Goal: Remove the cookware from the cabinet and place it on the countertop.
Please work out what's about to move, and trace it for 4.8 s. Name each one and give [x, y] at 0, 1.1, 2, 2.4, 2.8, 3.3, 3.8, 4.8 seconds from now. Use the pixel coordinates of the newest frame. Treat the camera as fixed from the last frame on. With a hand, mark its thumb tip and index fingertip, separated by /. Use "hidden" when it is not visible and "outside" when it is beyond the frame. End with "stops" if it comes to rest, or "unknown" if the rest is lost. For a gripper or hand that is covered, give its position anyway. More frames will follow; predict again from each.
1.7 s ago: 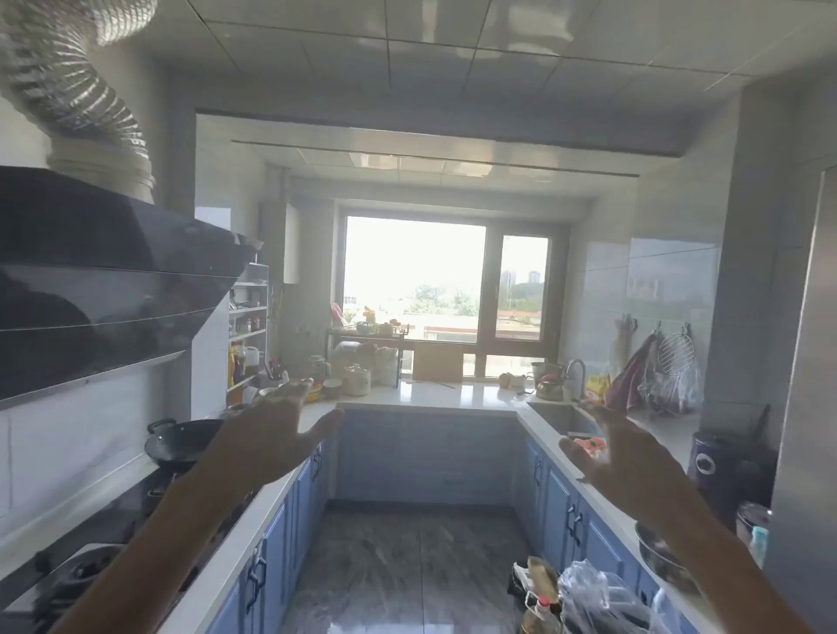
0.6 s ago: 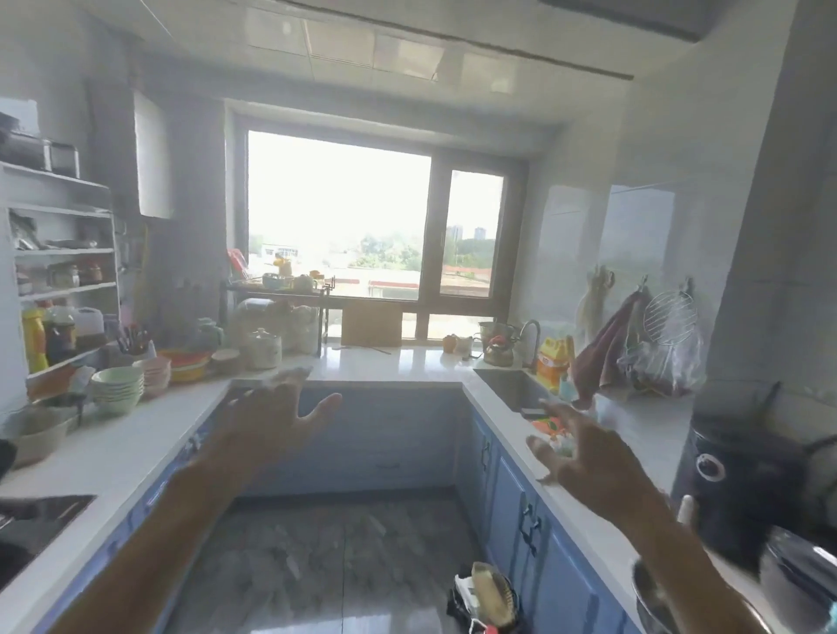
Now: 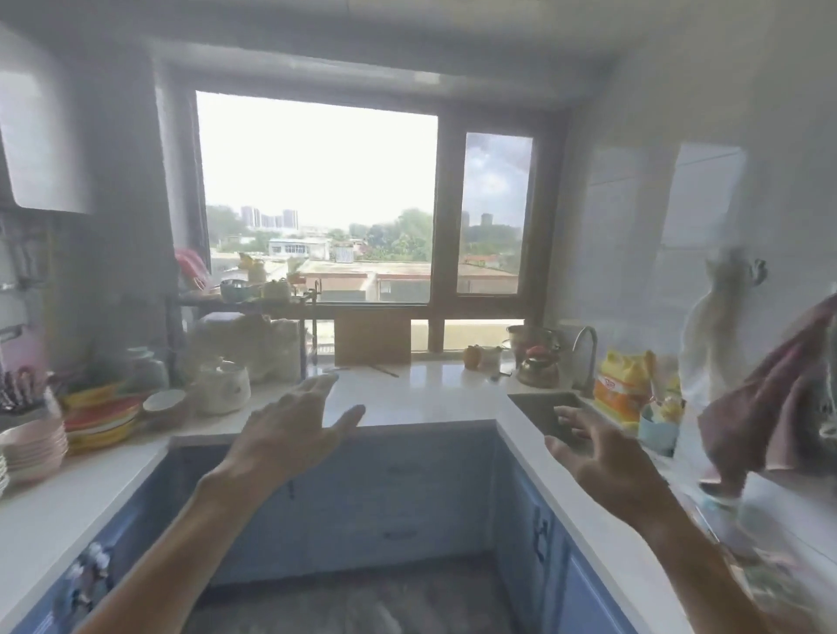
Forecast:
blue drawer with wire rack: [396, 467] [396, 467] [401, 469] [402, 477] [406, 499] [412, 520] [412, 530] [403, 504]
left hand: [365, 399]/[340, 362] [399, 455]/[398, 457] [397, 475]/[398, 475] [400, 491]/[402, 489] [404, 517]/[406, 517] [407, 539]/[409, 539] [409, 551]/[411, 549] [345, 489]/[346, 488]
right hand: [544, 443]/[550, 408] [418, 457]/[418, 458] [408, 474]/[404, 476] [411, 489]/[407, 489] [417, 513]/[413, 517] [423, 537]/[418, 542] [425, 548]/[420, 548] [415, 461]/[412, 461]

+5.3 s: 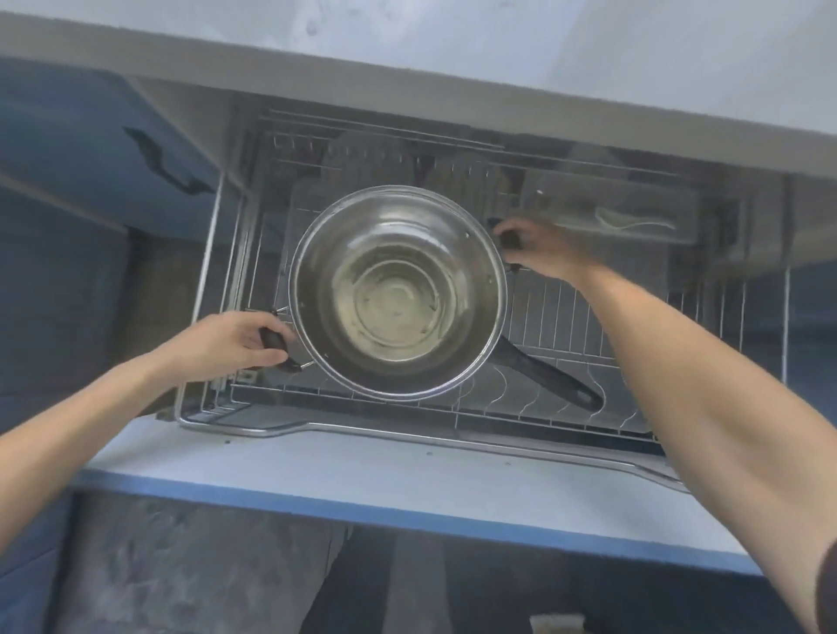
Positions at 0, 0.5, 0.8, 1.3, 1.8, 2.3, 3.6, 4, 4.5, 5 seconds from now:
two-handled steel pot: [398, 293] [387, 361] [414, 321] outside outside outside stops
black frying pan: [517, 361] [517, 361] [517, 361] [517, 361] [517, 361] [401, 297] outside outside outside outside
left hand: [288, 357]/[297, 348] [184, 326]/[208, 312] unknown
right hand: [495, 255]/[485, 235] [587, 359]/[576, 340] outside outside outside [515, 387]/[509, 362] unknown

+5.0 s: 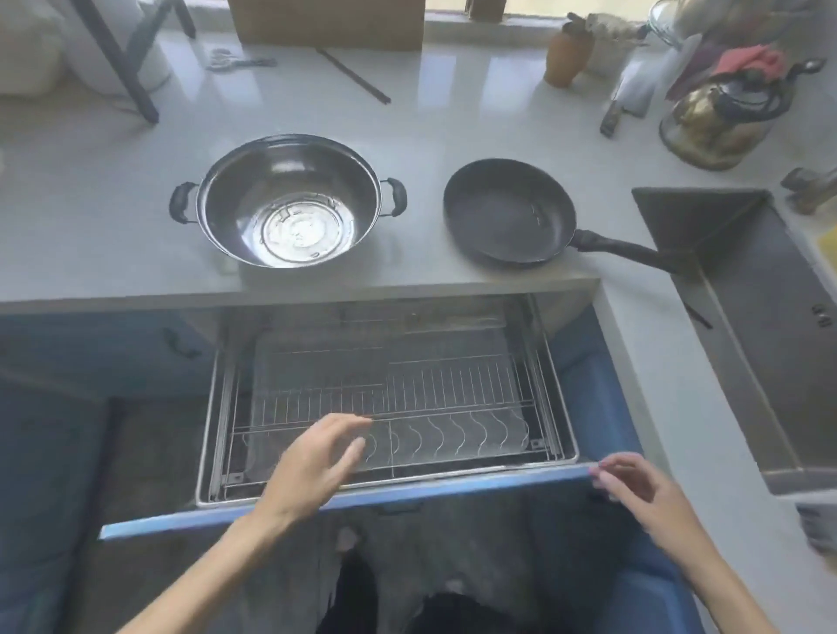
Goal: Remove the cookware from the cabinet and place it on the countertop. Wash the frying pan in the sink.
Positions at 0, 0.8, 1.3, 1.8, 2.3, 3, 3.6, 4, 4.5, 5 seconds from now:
blue drawer with wire rack: [386, 494] [386, 494] [390, 464] [392, 429] [382, 357] [393, 354] hidden hidden hidden hidden
black frying pan: [510, 212] [510, 212] [510, 212] [510, 212] [510, 212] [510, 212] [510, 212] [496, 221] [650, 224] [713, 292]
left hand: [366, 442]/[377, 428] outside/[401, 607] [385, 523]/[386, 513] [380, 462]/[385, 460] [377, 372]/[377, 373] [373, 356]/[367, 358] [446, 230]/[444, 216] [449, 213]/[455, 206] [622, 194]/[655, 179] [695, 240]/[696, 243]
right hand: [593, 490]/[592, 479] outside [407, 514]/[408, 506] [398, 460]/[399, 465] [393, 371]/[392, 375] [396, 345]/[398, 344] [570, 265]/[569, 252] [587, 248]/[589, 232] [744, 288]/[752, 271] [772, 355]/[786, 347]

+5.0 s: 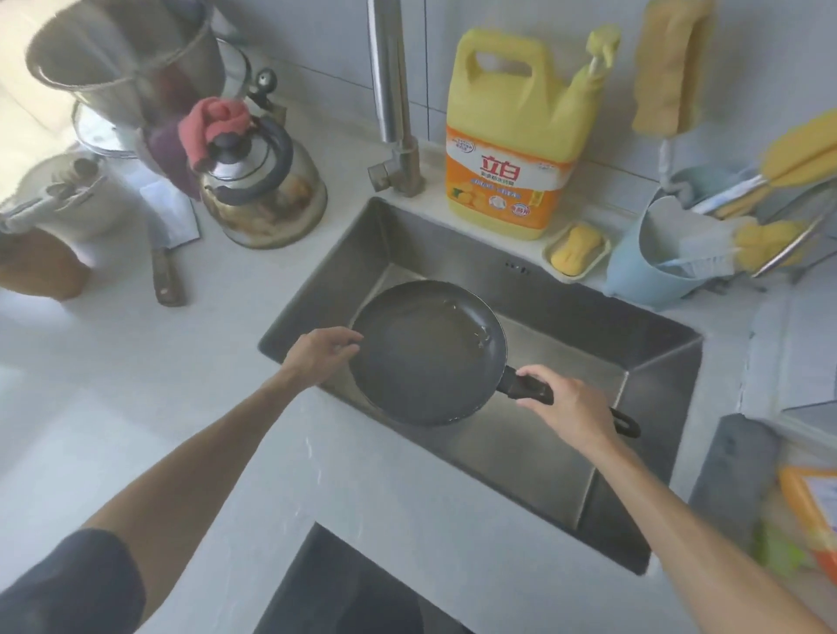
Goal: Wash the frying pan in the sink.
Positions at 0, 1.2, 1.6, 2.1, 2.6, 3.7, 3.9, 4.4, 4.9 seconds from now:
black frying pan: [426, 352] [429, 361] [429, 362] [426, 360] [425, 358] [420, 336] [431, 326] [402, 328] [429, 325]
left hand: [356, 349]/[363, 342] [392, 173]/[385, 175] [369, 182]/[371, 178] [372, 345]/[383, 338] [362, 328]/[374, 324] [352, 321]/[368, 318] [362, 330]/[378, 316] [337, 296]/[360, 286] [360, 332]/[376, 317]
right hand: [516, 401]/[518, 377] [503, 414]/[498, 392] [491, 413]/[489, 394] [473, 411]/[479, 389] [492, 403]/[489, 378] [488, 372]/[484, 341] [503, 355]/[493, 326] [473, 391]/[464, 355] [503, 352]/[498, 330]

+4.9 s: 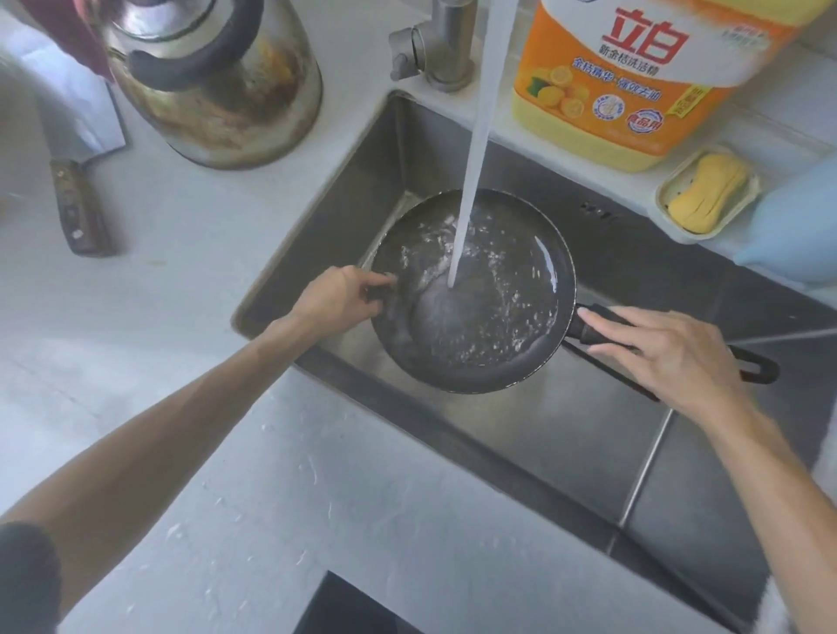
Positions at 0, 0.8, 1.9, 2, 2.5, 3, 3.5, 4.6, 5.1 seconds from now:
black frying pan: [472, 290] [466, 313] [468, 308] [475, 295] [487, 243] [475, 262] [470, 294] [481, 254] [450, 279]
left hand: [378, 301]/[398, 278] [366, 308]/[384, 300] [369, 298]/[371, 238] [375, 297]/[372, 244] [382, 251]/[392, 238] [382, 235]/[389, 219] [388, 247]/[403, 223] [362, 280]/[371, 213] [369, 217]/[376, 194]
right hand: [591, 344]/[584, 311] [583, 368]/[568, 327] [580, 375]/[574, 336] [596, 358]/[590, 320] [596, 327]/[608, 287] [589, 373]/[580, 330] [591, 361]/[589, 320] [615, 313]/[616, 262] [547, 352]/[547, 302]

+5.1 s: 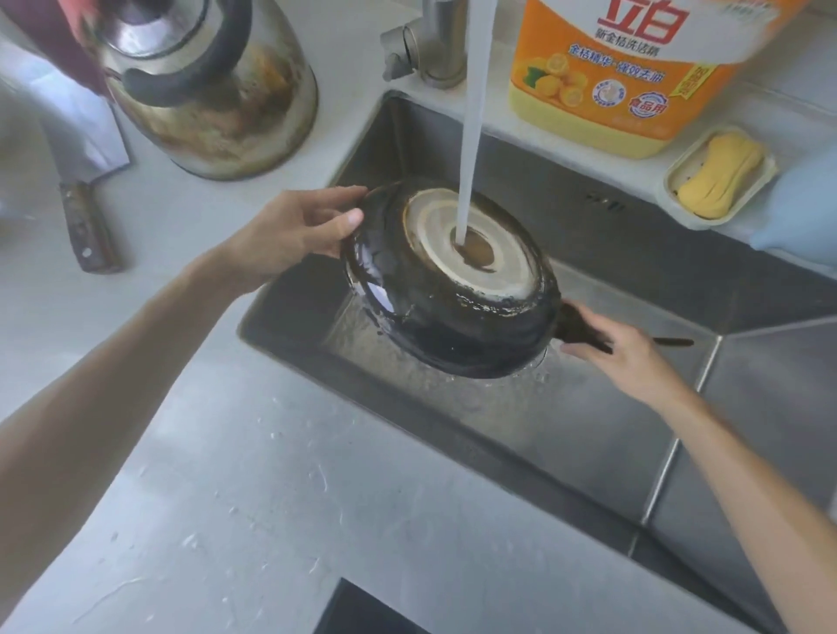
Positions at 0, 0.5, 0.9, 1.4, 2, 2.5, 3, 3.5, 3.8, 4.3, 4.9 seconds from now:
black frying pan: [452, 278] [473, 265] [449, 293] [473, 289] [442, 282] [463, 269] [476, 290] [464, 326] [465, 336] stops
left hand: [366, 220]/[374, 197] [361, 291]/[367, 224] [385, 225]/[390, 189] [368, 302]/[378, 253] [369, 212]/[369, 186] [350, 298]/[359, 232] [381, 230]/[408, 238] [380, 300]/[383, 300] [387, 310]/[396, 283] [385, 109]/[373, 66] [426, 68]/[416, 60]
right hand: [556, 349]/[555, 298] [618, 313]/[613, 260] [537, 375]/[543, 317] [624, 307]/[611, 249] [543, 365]/[541, 319] [612, 306]/[605, 256] [584, 374]/[571, 342] [568, 388]/[571, 355] [562, 383]/[557, 351] stops

